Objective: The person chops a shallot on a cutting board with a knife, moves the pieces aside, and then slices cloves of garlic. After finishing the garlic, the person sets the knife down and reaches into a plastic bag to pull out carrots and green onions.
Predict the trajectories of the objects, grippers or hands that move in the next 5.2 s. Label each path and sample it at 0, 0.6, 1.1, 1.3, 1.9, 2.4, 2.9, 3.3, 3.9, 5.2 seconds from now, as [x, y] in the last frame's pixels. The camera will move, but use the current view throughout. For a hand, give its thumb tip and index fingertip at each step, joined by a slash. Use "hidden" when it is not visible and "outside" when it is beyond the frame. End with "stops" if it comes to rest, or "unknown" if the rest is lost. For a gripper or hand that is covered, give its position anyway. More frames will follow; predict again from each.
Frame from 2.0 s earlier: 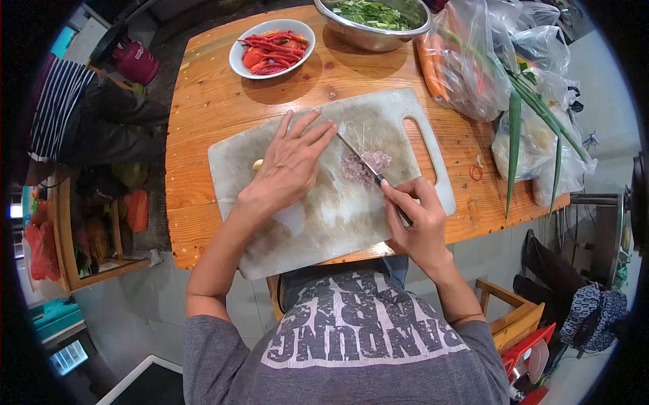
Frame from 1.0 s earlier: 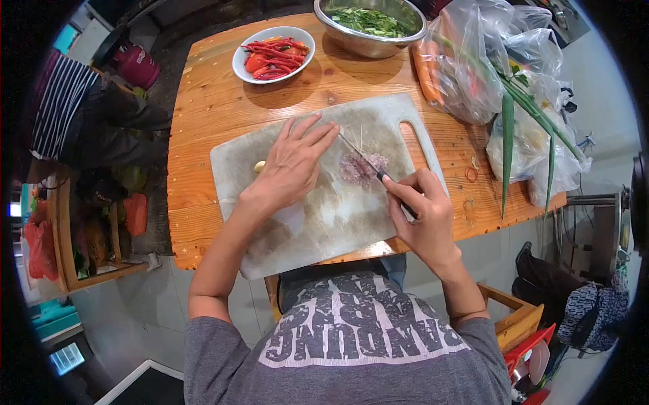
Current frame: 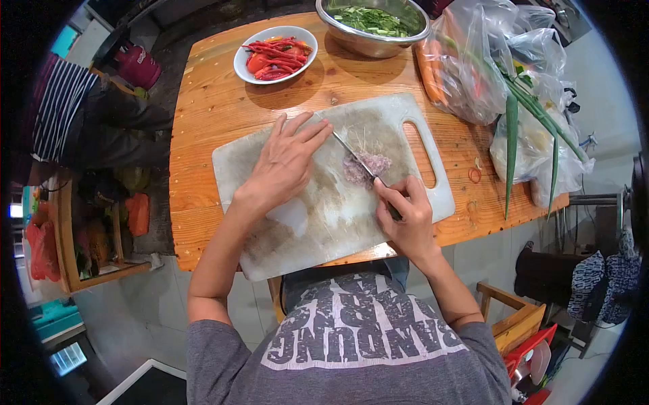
left hand: [302, 158]/[330, 126] [291, 166]/[316, 136] [294, 166]/[322, 133] [291, 168]/[320, 136] [296, 167]/[326, 133] [300, 161]/[332, 128] [304, 164]/[336, 129] [300, 168]/[335, 134] [309, 158]/[345, 126] [305, 160]/[343, 131]
right hand: [383, 202]/[377, 183] [375, 205]/[367, 186] [377, 204]/[370, 183] [379, 206]/[371, 183] [391, 198]/[382, 179] [392, 196]/[385, 177] [390, 200]/[386, 181] [387, 208]/[382, 188] [396, 197]/[393, 180] [387, 206]/[382, 185]

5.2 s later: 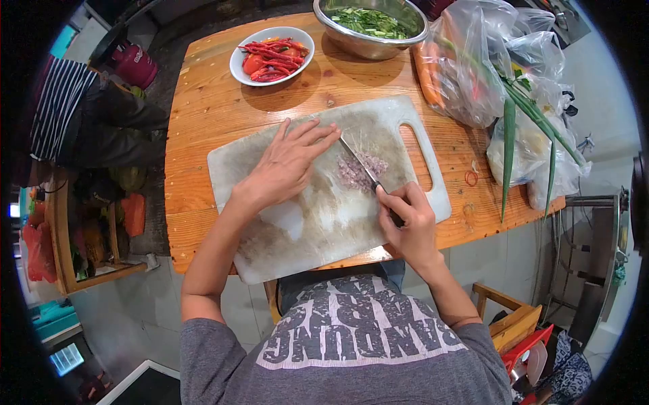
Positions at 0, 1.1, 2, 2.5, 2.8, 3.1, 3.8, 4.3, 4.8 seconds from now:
black-handled kitchen knife: [372, 180] [381, 172] [387, 167] [384, 180] [379, 179] [376, 176] [379, 175] [381, 174] [386, 169]
right hand: [383, 209]/[378, 189] [397, 194]/[392, 174] [400, 193]/[394, 174] [398, 204]/[393, 187] [390, 206]/[385, 187] [388, 201]/[384, 182] [390, 198]/[386, 179] [398, 192]/[393, 171] [402, 194]/[396, 175]

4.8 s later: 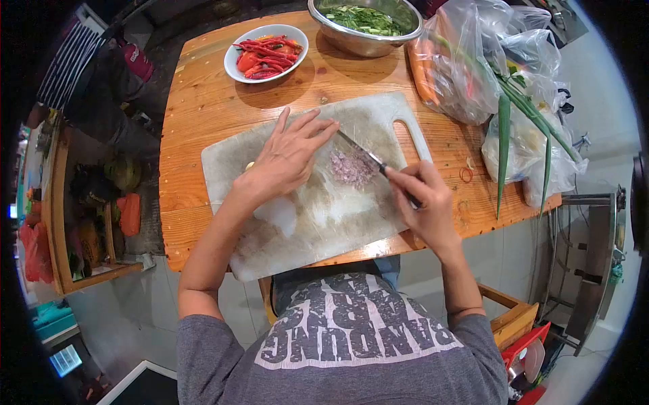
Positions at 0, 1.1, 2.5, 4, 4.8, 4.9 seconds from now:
black-handled kitchen knife: [379, 165] [367, 174] [364, 177] [370, 171] [382, 167] [375, 171]
left hand: [299, 153]/[338, 124] [290, 160]/[327, 129] [293, 156]/[326, 130] [298, 154]/[329, 124] [307, 158]/[336, 124] [306, 158]/[335, 126]
right hand: [396, 190]/[390, 171] [383, 198]/[379, 177] [381, 205]/[375, 183] [387, 198]/[380, 175] [401, 190]/[397, 166] [391, 196]/[387, 174]

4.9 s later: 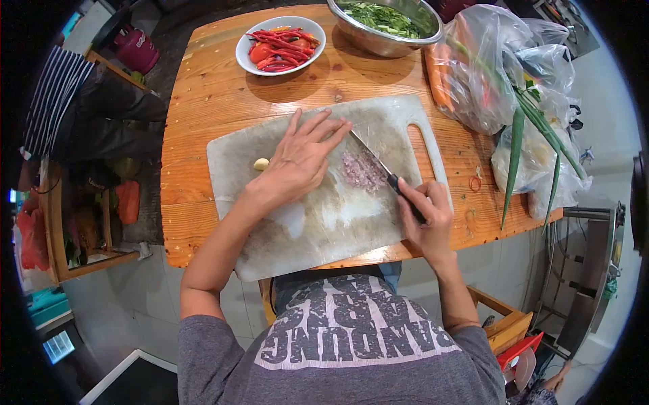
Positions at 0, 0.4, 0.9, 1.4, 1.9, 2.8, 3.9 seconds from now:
black-handled kitchen knife: [388, 175] [391, 176] [401, 171] [388, 178] [387, 178] [401, 174] [383, 194]
left hand: [317, 157]/[350, 126] [318, 157]/[350, 124] [332, 158]/[354, 126] [332, 158]/[350, 125] [329, 156]/[344, 126] [333, 151]/[347, 114] [296, 136]/[310, 104]
right hand: [403, 201]/[401, 179] [407, 204]/[407, 183] [417, 197]/[415, 176] [401, 206]/[398, 185] [402, 204]/[401, 184] [413, 201]/[416, 180] [403, 219]/[402, 199]

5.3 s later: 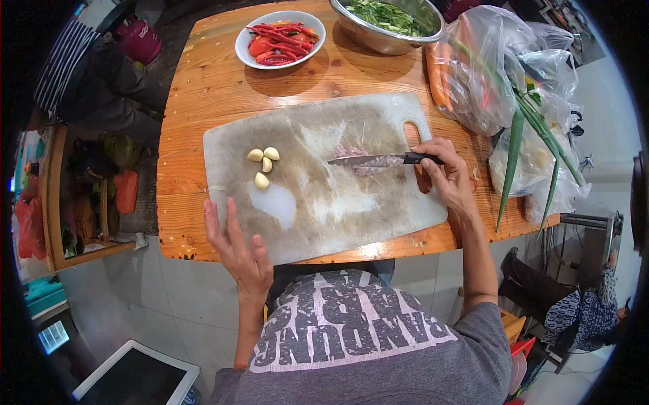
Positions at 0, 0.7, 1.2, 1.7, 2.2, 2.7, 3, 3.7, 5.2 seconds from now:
black-handled kitchen knife: [390, 160] [364, 140] [386, 154] [368, 170] [362, 171] [372, 180] [391, 187] [418, 183] [371, 186]
white plastic cutting board: [321, 178] [306, 181] stops
pile of chopped shallot: [362, 162] [343, 174] stops
left hand: [256, 233]/[227, 200] [214, 214]/[196, 184] [211, 214]/[196, 186] [346, 203]/[351, 161] [370, 223]/[371, 177] [372, 224]/[367, 170] [369, 223]/[357, 167] [345, 191]/[350, 168] [347, 217]/[375, 191]
right hand: [421, 164]/[415, 153] [400, 143]/[389, 130] [420, 158]/[413, 145] [396, 182]/[396, 166] [392, 186]/[395, 170] [398, 193]/[400, 179] [417, 202]/[421, 186] [448, 205]/[455, 186] [405, 207]/[399, 194]

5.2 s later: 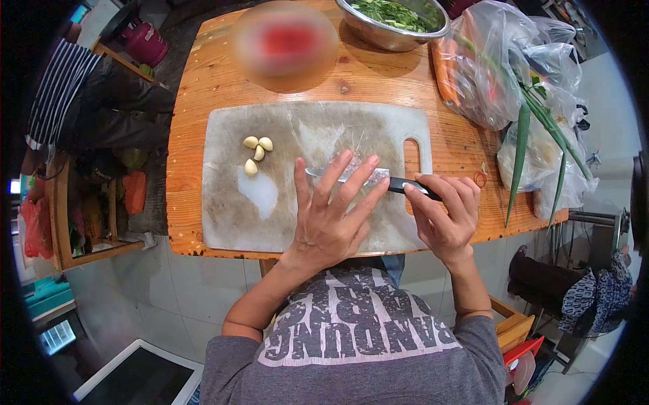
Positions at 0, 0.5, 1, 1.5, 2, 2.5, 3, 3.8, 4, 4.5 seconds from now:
black-handled kitchen knife: [381, 179] [386, 182] [411, 186] [422, 184] [420, 188] [403, 187] [358, 238] [414, 159] [398, 148] [425, 155]
left hand: [357, 211]/[385, 184] [352, 191]/[382, 174] [335, 193]/[363, 165] [346, 178]/[355, 166] [338, 169]/[345, 161] [324, 162]/[320, 152] [281, 161]/[283, 153] [279, 172]/[282, 152] [258, 186]/[261, 164] [258, 166]/[312, 149]
right hand: [415, 200]/[409, 186] [418, 199]/[411, 187] [442, 205]/[440, 193] [453, 202]/[459, 188] [450, 195]/[451, 180] [436, 191]/[436, 175] [392, 240]/[391, 226] [440, 173]/[445, 160] [427, 160]/[429, 148] [453, 173]/[457, 161]

